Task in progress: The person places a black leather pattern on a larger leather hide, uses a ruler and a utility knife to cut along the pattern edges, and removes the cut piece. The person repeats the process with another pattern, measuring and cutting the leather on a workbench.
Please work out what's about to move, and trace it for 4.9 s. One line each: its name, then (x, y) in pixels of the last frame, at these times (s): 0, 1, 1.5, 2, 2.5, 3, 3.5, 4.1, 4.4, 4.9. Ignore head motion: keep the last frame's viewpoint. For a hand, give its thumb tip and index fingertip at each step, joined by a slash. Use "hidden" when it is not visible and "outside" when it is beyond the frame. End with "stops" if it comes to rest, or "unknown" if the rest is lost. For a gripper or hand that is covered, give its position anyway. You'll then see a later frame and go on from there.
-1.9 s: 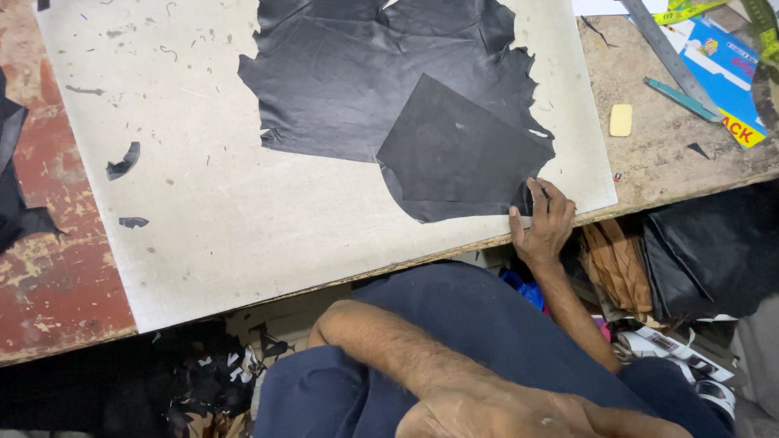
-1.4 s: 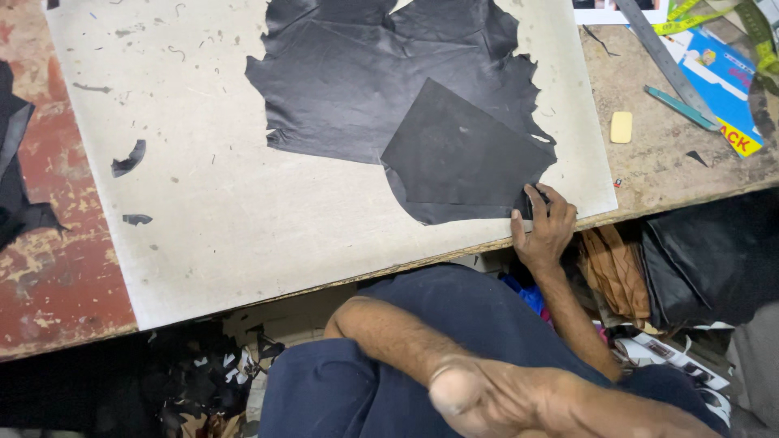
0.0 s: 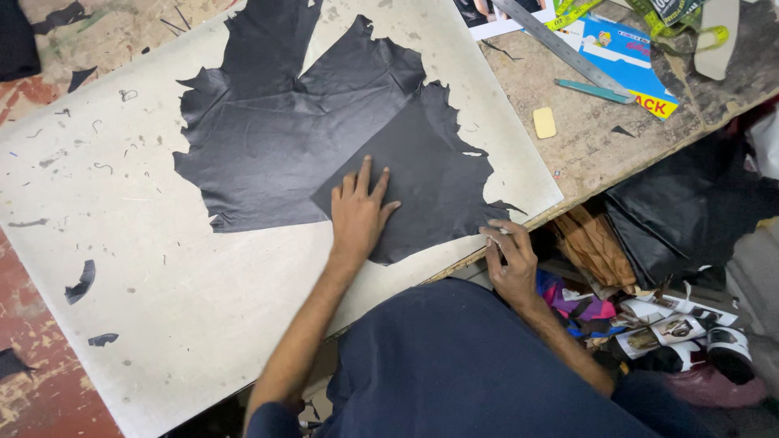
black leather pattern piece: (404, 170) (412, 178) (420, 176) (417, 179) stops
left hand: (398, 206)/(386, 170) (363, 216)/(381, 199) (393, 225)/(386, 200) (397, 228)/(391, 205) (401, 231)/(395, 195) (399, 232)/(392, 198) (399, 230)/(392, 196) (398, 231)/(390, 197) (398, 231)/(390, 197) outside
right hand: (488, 239)/(484, 228) (470, 261)/(444, 239) (494, 252)/(474, 225) (507, 261)/(487, 232) (494, 271)/(467, 236) (491, 272)/(468, 239) (495, 277)/(469, 245) (489, 272)/(467, 237) (491, 270)/(470, 235) (492, 258)/(472, 234)

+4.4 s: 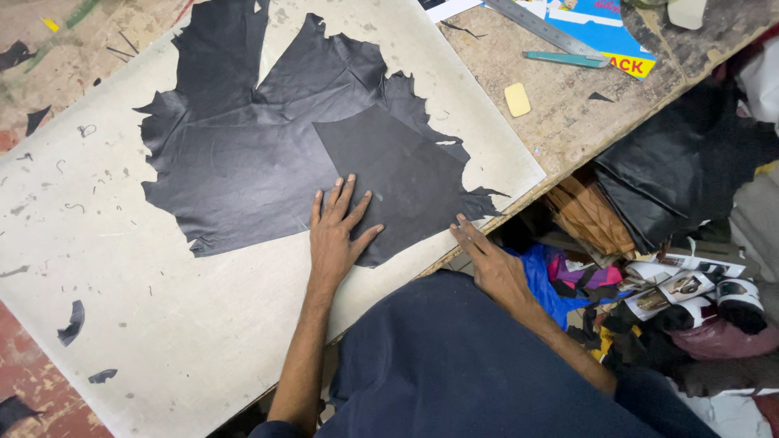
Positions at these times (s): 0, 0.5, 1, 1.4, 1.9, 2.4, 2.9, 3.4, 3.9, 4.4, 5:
black leather pattern piece: (392, 176) (387, 185) (387, 185) (401, 172) (396, 169) (397, 169) (399, 172) (400, 171) (397, 168) (396, 163) (401, 161)
teal utility knife: (565, 58) (565, 58) (565, 58) (565, 58) (565, 58) (565, 58) (565, 58) (552, 50) (527, 85) (499, 132) (415, 104)
left hand: (382, 231)/(369, 197) outside outside (411, 161)/(383, 120) (417, 193)/(378, 121) (421, 196)/(381, 119) (426, 197)/(385, 122) (428, 196)/(385, 121) (427, 195)/(386, 124) (426, 194)/(385, 121) (423, 194)/(383, 111)
right hand: (481, 257)/(454, 225) (480, 245)/(457, 223) (481, 244)/(456, 220) (487, 239)/(455, 217) (484, 245)/(453, 221) (498, 248)/(469, 228) (584, 148)/(569, 132) (556, 65)/(548, 50) (537, 92)/(535, 82) (503, 143)/(492, 123) (412, 113)/(398, 94)

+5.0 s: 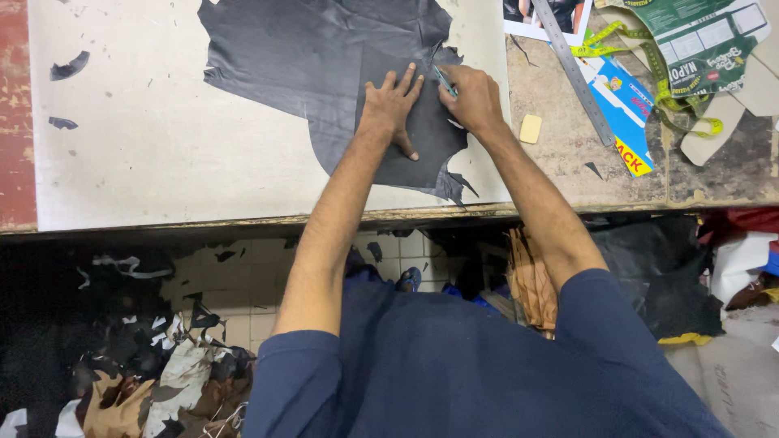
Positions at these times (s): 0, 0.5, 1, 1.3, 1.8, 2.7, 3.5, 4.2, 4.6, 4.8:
black leather pattern piece: (408, 122) (406, 126) (406, 130) (403, 130) (403, 126) (403, 140) (399, 143) (402, 138) (399, 133) (397, 126)
teal utility knife: (446, 82) (432, 73) (435, 88) (465, 164) (488, 129) (380, 49) (389, 64) (465, 85) (484, 157) (482, 192)
left hand: (409, 164)/(420, 77) (410, 166)/(420, 75) (409, 168)/(419, 77) (410, 167)/(419, 76) (410, 162)/(415, 65) (393, 126)/(381, 72) (389, 131)/(363, 63) (390, 126)/(366, 56) (397, 125)/(390, 72) (416, 157)/(437, 140)
right hand: (439, 85)/(438, 63) (427, 76)/(424, 55) (431, 94)/(431, 76) (465, 169)/(460, 150) (483, 134)/(478, 116) (382, 54)/(380, 44) (409, 81)/(394, 65) (483, 88)/(468, 79) (489, 163)/(489, 146) (476, 185)/(486, 167)

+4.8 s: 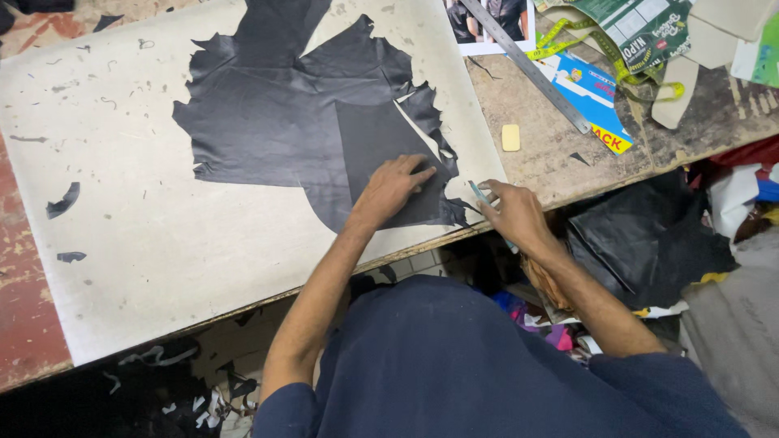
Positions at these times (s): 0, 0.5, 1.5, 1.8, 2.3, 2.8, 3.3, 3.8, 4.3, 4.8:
black leather pattern piece: (389, 164) (383, 170) (382, 172) (379, 170) (386, 168) (488, 250) (526, 252) (541, 230) (371, 172) (351, 167)
teal utility knife: (489, 208) (441, 218) (457, 246) (475, 251) (552, 146) stops
left hand: (418, 191)/(434, 170) (417, 215)/(441, 181) (422, 225)/(448, 189) (419, 217)/(438, 180) (399, 202)/(400, 178) (493, 236)/(499, 235) (501, 255)/(498, 217) (311, 154)/(279, 124) (258, 166)/(246, 146) (329, 192)/(331, 171)
right hand: (483, 203)/(487, 184) (442, 200)/(451, 191) (466, 229)/(481, 223) (479, 233)/(493, 226) (547, 149)/(557, 132) (491, 272)/(469, 225) (521, 259)/(522, 220) (529, 218)/(542, 175) (360, 204)/(352, 169) (362, 208)/(361, 182)

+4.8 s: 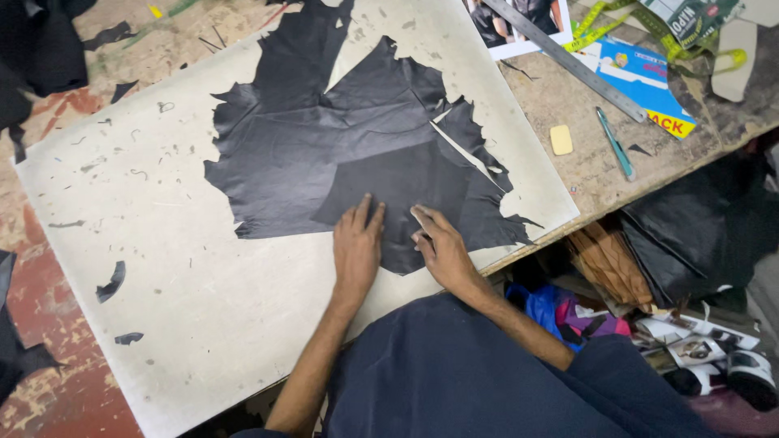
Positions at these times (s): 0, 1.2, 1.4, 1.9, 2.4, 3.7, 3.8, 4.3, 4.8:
black leather pattern piece: (399, 197) (397, 196) (399, 197) (414, 212) (406, 206) (415, 205) (414, 204) (415, 206) (415, 200)
left hand: (379, 226)/(379, 204) (400, 222)/(380, 194) (399, 223)/(384, 191) (387, 217)/(381, 192) (407, 211)/(425, 191) (375, 249)/(361, 227) (374, 250)/(361, 228) (375, 249)/(362, 227) (344, 239)/(341, 220)
right hand: (419, 239)/(412, 212) (470, 273)/(456, 250) (463, 262)/(448, 241) (441, 255)/(430, 236) (462, 243)/(452, 222) (481, 253)/(470, 230) (486, 260)/(471, 234) (492, 259)/(476, 230) (482, 247)/(475, 226)

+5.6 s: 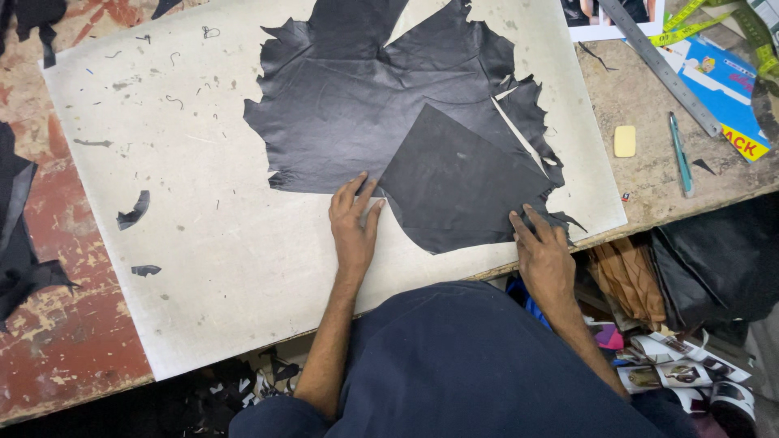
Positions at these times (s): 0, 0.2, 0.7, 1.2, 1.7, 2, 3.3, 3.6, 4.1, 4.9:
black leather pattern piece: (458, 176) (459, 175) (454, 180) (454, 183) (456, 177) (456, 175) (435, 169) (430, 167) stops
teal utility knife: (680, 155) (680, 155) (680, 155) (680, 155) (680, 155) (680, 155) (619, 120) (545, 164) (495, 207) (513, 182)
left hand: (383, 203)/(375, 180) (402, 214)/(388, 184) (403, 213)/(395, 190) (403, 214)/(394, 191) (457, 206)/(452, 178) (486, 185)/(442, 152) (465, 192)/(426, 174) (475, 210)/(425, 172) stops
right hand: (517, 238)/(514, 215) (517, 238)/(513, 216) (517, 241)/(512, 215) (520, 242)/(512, 217) (534, 239)/(513, 214) (529, 237)/(509, 214) (621, 129)/(614, 112) (558, 157)/(541, 161) (511, 190)/(489, 207) (528, 169)/(500, 183)

